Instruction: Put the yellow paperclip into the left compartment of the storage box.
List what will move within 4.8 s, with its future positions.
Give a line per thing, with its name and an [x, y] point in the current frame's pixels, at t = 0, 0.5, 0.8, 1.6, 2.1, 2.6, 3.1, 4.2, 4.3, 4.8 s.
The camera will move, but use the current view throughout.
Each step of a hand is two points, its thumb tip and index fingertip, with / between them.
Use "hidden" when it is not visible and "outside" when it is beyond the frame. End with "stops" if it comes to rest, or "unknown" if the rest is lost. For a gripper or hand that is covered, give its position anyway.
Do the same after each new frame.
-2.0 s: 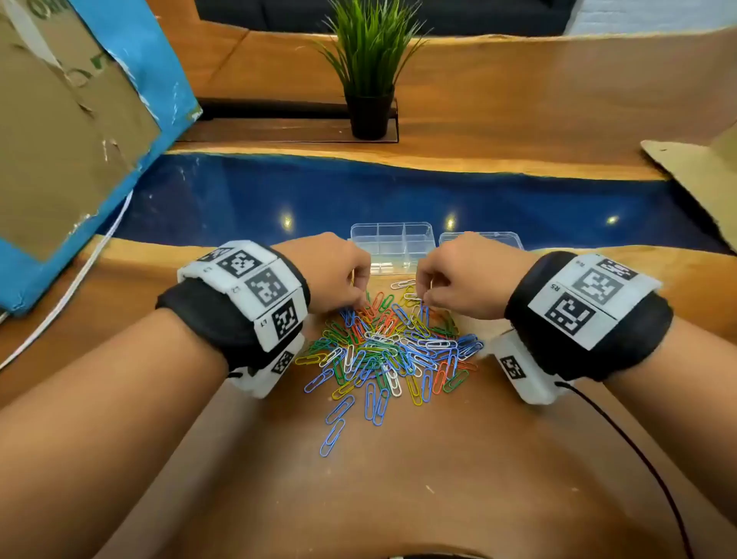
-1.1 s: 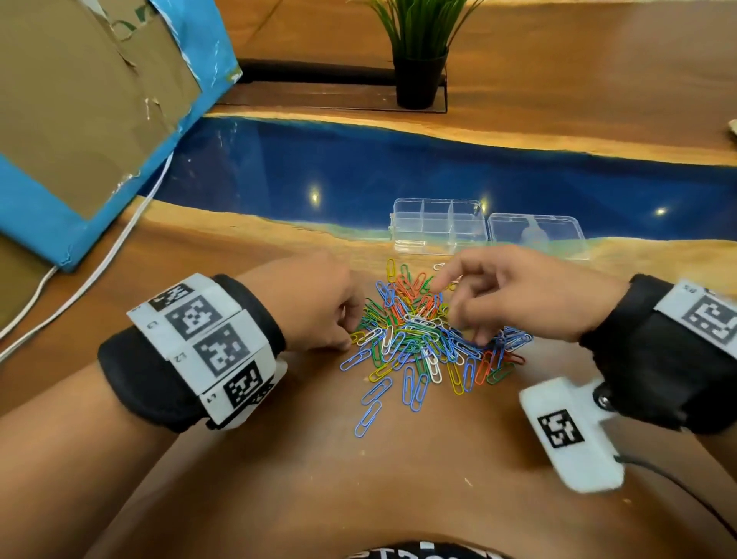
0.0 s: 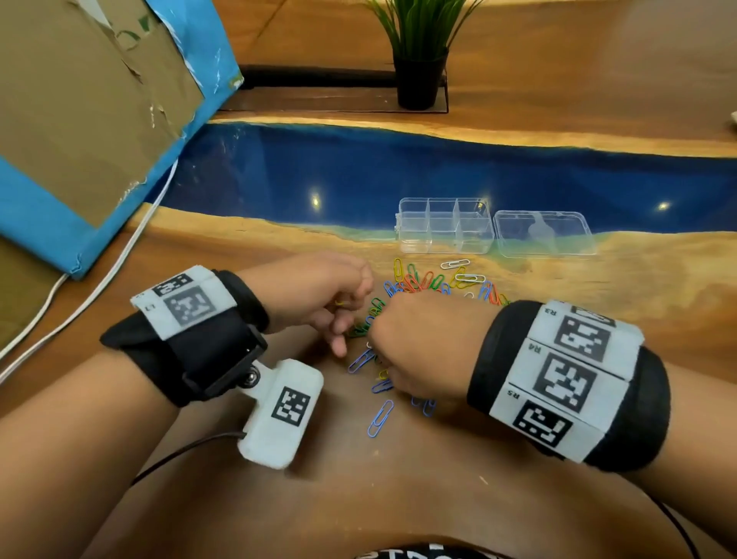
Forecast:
bunch of yellow paperclips: hidden hidden hidden [408, 212] [384, 212] [415, 191] [427, 236] stops
bunch of yellow paperclips: hidden hidden hidden hidden [484, 201] [444, 205] [429, 236] stops
left hand: [353, 300]/[360, 299] [390, 257]/[407, 248] [406, 263]/[407, 262] [400, 220]/[407, 223] [408, 172]/[408, 189] [427, 144]/[440, 169] [421, 172]/[431, 173] [424, 298]/[430, 292] [422, 296]/[417, 298] [412, 270]/[421, 274]
right hand: [380, 350]/[388, 351] [445, 279]/[459, 284] [466, 257]/[463, 269] [454, 252]/[469, 262] [456, 190]/[452, 193] [425, 187]/[424, 194] [451, 200]/[446, 208] [507, 267]/[476, 263] [505, 259]/[493, 276] [478, 274]/[468, 280]

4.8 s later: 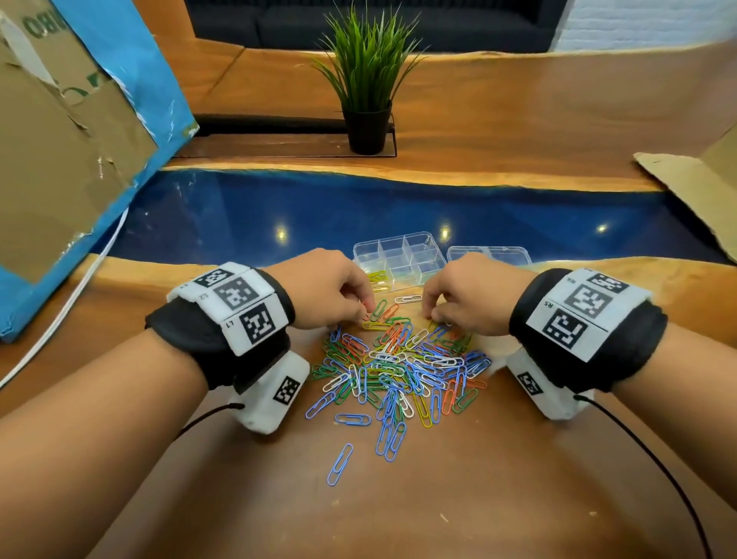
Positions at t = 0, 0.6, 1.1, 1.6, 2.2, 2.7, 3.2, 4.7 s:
bunch of yellow paperclips: hidden hidden [486, 266] hidden hidden hidden hidden [460, 311]
left hand: [366, 310]/[375, 312] [388, 316]/[386, 316] [377, 310]/[372, 306] [344, 319]/[341, 326] [341, 342]/[338, 346] [351, 357]/[347, 350] [353, 343]/[351, 330] [351, 297]/[370, 312]
right hand: [429, 308]/[421, 315] [424, 319]/[422, 321] [482, 266]/[491, 257] [466, 336]/[467, 331] [468, 340]/[475, 339] [466, 335]/[470, 338] [469, 339]/[474, 340] [439, 304]/[420, 304]

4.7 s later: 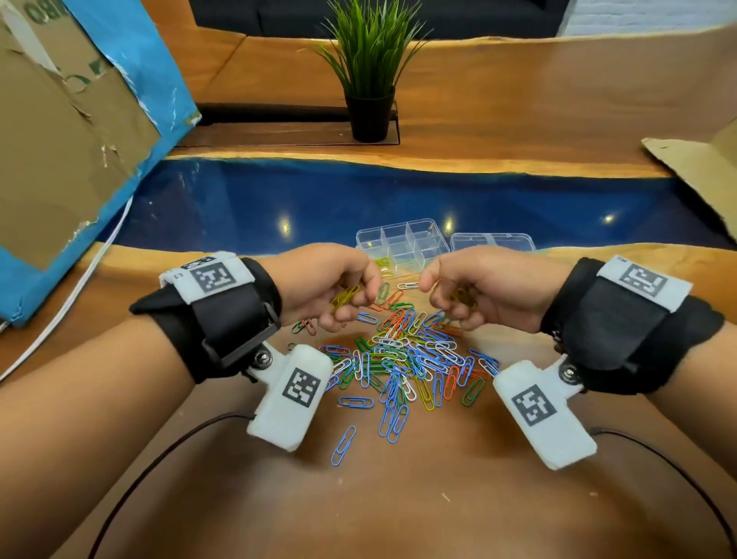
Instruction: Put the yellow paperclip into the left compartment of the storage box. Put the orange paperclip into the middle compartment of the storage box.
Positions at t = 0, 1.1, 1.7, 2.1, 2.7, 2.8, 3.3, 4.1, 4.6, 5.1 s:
bunch of yellow paperclips: [344, 296] [378, 267] hidden hidden hidden hidden hidden hidden hidden hidden
bunch of yellow paperclips: [463, 296] [381, 267] hidden hidden hidden hidden hidden hidden hidden hidden
left hand: [354, 283]/[373, 296] [370, 218]/[374, 221] [362, 289]/[364, 293] [375, 294]/[375, 303] [380, 299]/[372, 291] [372, 284]/[376, 268] [335, 282]/[343, 284] [357, 287]/[350, 273] [344, 311]/[343, 304] [339, 322]/[335, 320]
right hand: [442, 290]/[423, 289] [413, 228]/[392, 227] [447, 271]/[440, 275] [458, 276]/[455, 278] [442, 267]/[438, 281] [447, 254]/[430, 259] [398, 293]/[394, 295] [465, 275]/[462, 262] [443, 324]/[458, 326] [376, 296]/[362, 296]

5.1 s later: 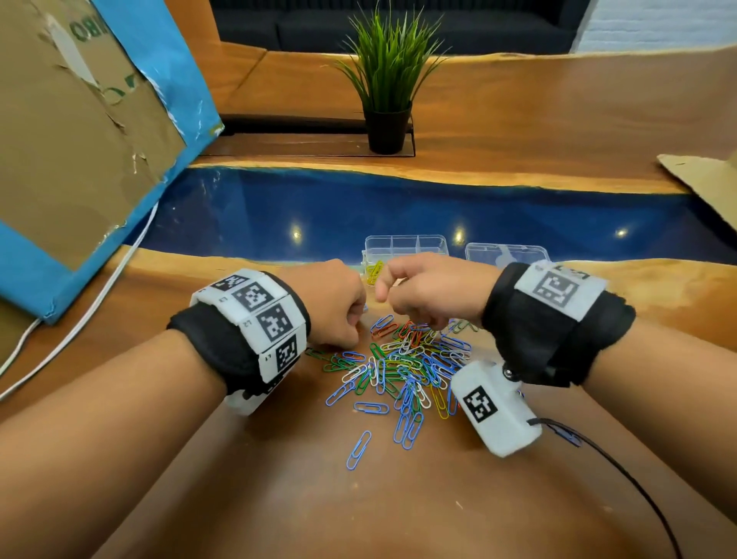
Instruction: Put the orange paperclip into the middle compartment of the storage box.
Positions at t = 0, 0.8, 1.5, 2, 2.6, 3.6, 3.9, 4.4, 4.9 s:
bunch of orange paperclips: hidden [335, 273] hidden hidden [384, 253] hidden hidden [405, 272] [405, 272]
bunch of orange paperclips: hidden hidden [408, 287] [444, 265] [436, 253] hidden hidden [407, 272] [407, 272]
left hand: [355, 328]/[351, 327] [351, 259]/[358, 262] [389, 276]/[399, 277] [410, 297]/[400, 305] [409, 219]/[412, 224] [326, 304]/[321, 308] [327, 325]/[332, 316] [320, 325]/[317, 326] [365, 303]/[366, 312]
right hand: [393, 304]/[380, 303] [400, 284]/[406, 290] [402, 283]/[404, 280] [413, 259]/[420, 260] [416, 221]/[418, 235] [382, 295]/[377, 310] [385, 293]/[377, 300] [405, 325]/[401, 331] [401, 318]/[392, 311]

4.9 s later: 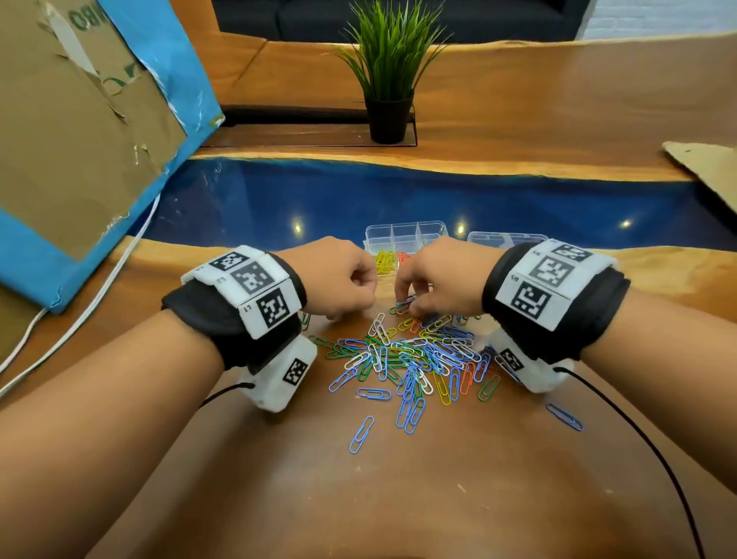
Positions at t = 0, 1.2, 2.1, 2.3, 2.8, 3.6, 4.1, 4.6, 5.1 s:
bunch of orange paperclips: hidden [481, 296] [508, 303] [499, 300] [479, 295] [453, 288] [450, 289] [443, 257] [407, 253]
left hand: [367, 291]/[368, 300] [440, 300]/[420, 290] [387, 276]/[389, 257] [391, 267]/[398, 248] [355, 340]/[352, 331] [329, 314]/[321, 307] [334, 286]/[335, 283] [347, 261]/[343, 263] [390, 227]/[395, 228]
right hand: [403, 306]/[394, 300] [467, 284]/[442, 282] [530, 317]/[513, 293] [491, 351]/[496, 349] [478, 365]/[490, 365] [457, 302]/[476, 291] [451, 298]/[434, 296] [428, 243]/[413, 245] [411, 214]/[413, 217]

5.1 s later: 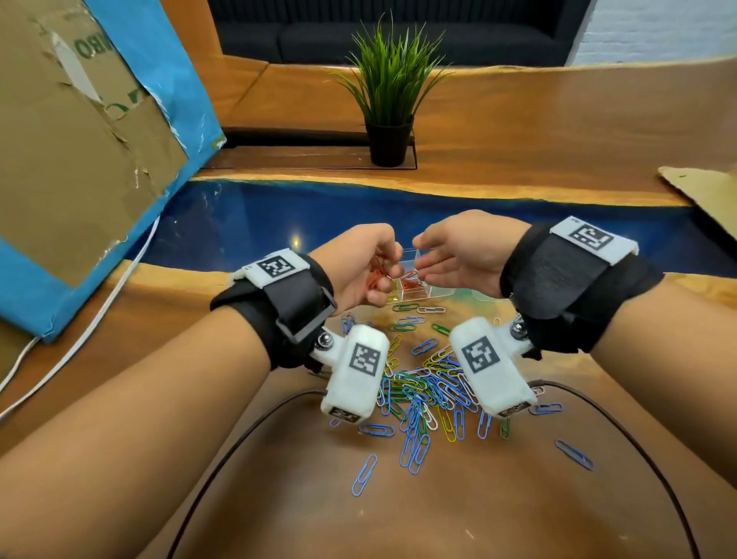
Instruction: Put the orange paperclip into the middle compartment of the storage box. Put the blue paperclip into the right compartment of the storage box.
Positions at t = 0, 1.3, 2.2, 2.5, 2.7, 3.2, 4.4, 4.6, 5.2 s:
bunch of blue paperclips: [354, 327] [354, 327] [354, 327] [354, 327] [354, 327] [354, 327] [361, 308] [332, 302] hidden
blue paperclip: [424, 346] [424, 346] [424, 346] [424, 346] [424, 346] [424, 346] [424, 308] [424, 301] hidden
left hand: [393, 256]/[397, 259] [408, 270]/[406, 264] [407, 278]/[415, 269] [407, 280]/[408, 265] [408, 283]/[405, 260] [392, 286]/[388, 278] [350, 320]/[366, 320] [346, 288]/[350, 301] [367, 324]/[364, 321]
right hand: [414, 242]/[415, 244] [410, 259]/[405, 260] [407, 256]/[421, 259] [412, 269]/[426, 265] [405, 272]/[418, 262] [407, 289]/[413, 286] [420, 328]/[418, 328] [427, 307]/[402, 310] [409, 345]/[420, 341]

